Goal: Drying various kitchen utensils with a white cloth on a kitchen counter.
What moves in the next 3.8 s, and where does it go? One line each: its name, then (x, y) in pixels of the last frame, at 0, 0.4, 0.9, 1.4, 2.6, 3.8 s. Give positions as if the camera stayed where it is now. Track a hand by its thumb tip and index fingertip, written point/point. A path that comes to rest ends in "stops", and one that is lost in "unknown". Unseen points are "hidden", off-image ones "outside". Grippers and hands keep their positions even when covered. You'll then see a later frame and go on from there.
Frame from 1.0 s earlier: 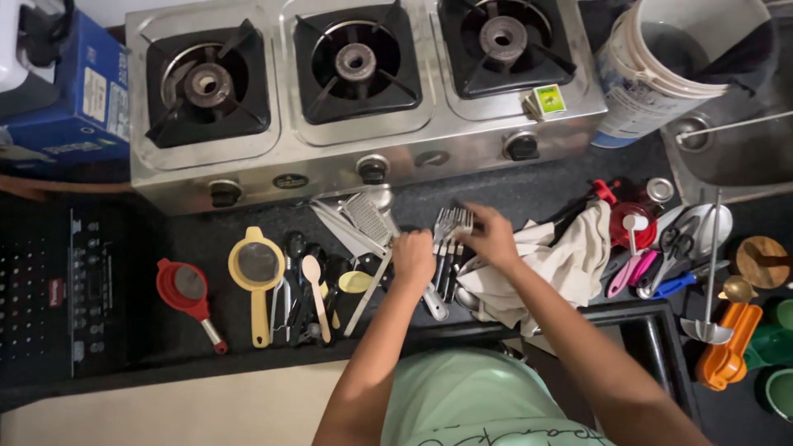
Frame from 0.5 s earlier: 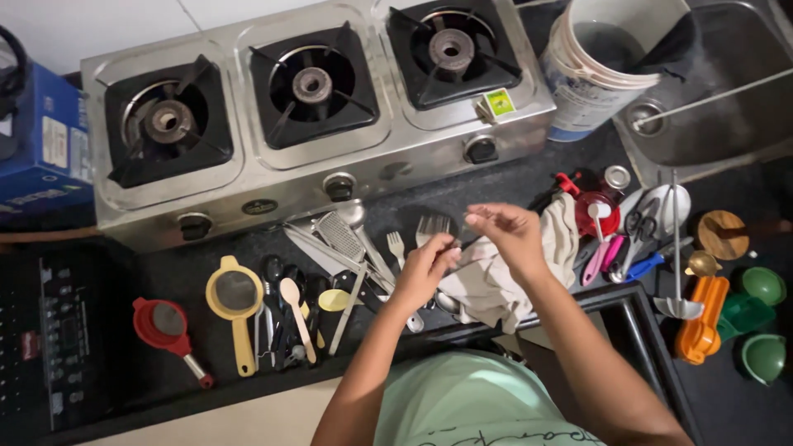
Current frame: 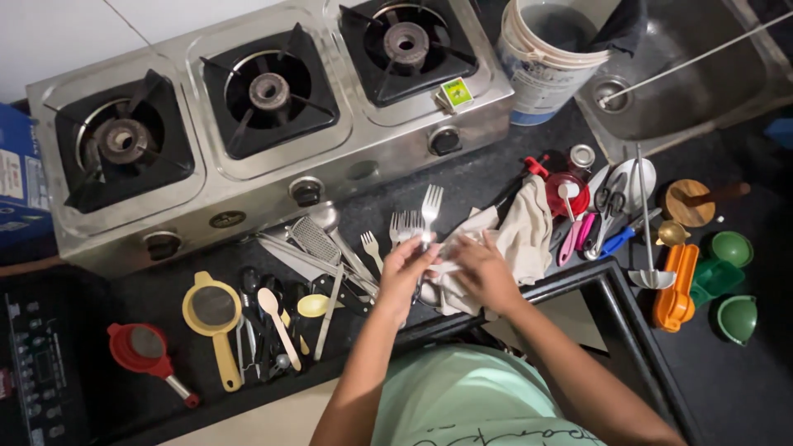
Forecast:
black-handled metal fork: (428, 233) (467, 254) (494, 260) (489, 254) (478, 228) (483, 258)
white cloth: (498, 245) (510, 249) (527, 240) (508, 241) (503, 255) (516, 236)
left hand: (432, 250)/(434, 236) (471, 273)/(472, 245) (493, 294)/(498, 251) (490, 291)/(492, 248) (428, 229)/(486, 213) (489, 268)/(485, 251)
right hand: (457, 276)/(453, 252) (532, 237)/(542, 221) (560, 214)/(571, 197) (529, 226)/(524, 212) (489, 282)/(482, 257) (530, 248)/(532, 230)

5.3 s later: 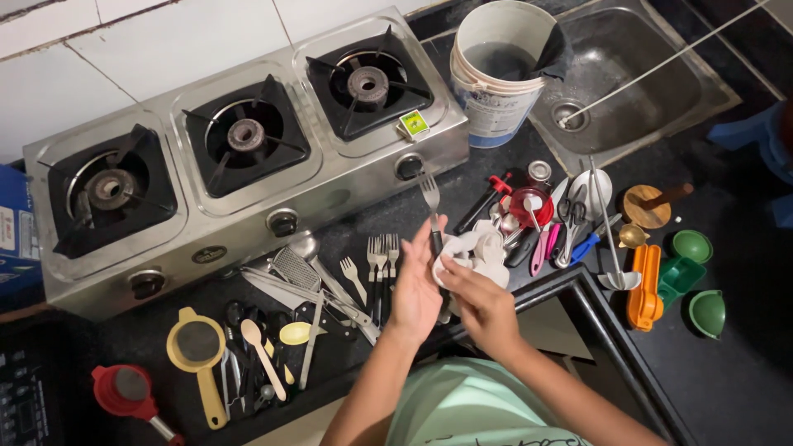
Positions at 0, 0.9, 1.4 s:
black-handled metal fork: (436, 230) (455, 235) (498, 209)
white cloth: (472, 258) (483, 263) (504, 274)
left hand: (397, 243)/(434, 216) (455, 250)/(460, 235) (498, 219)/(500, 205)
right hand: (458, 294)/(444, 272) (485, 280)/(478, 258) (524, 263)/(515, 248)

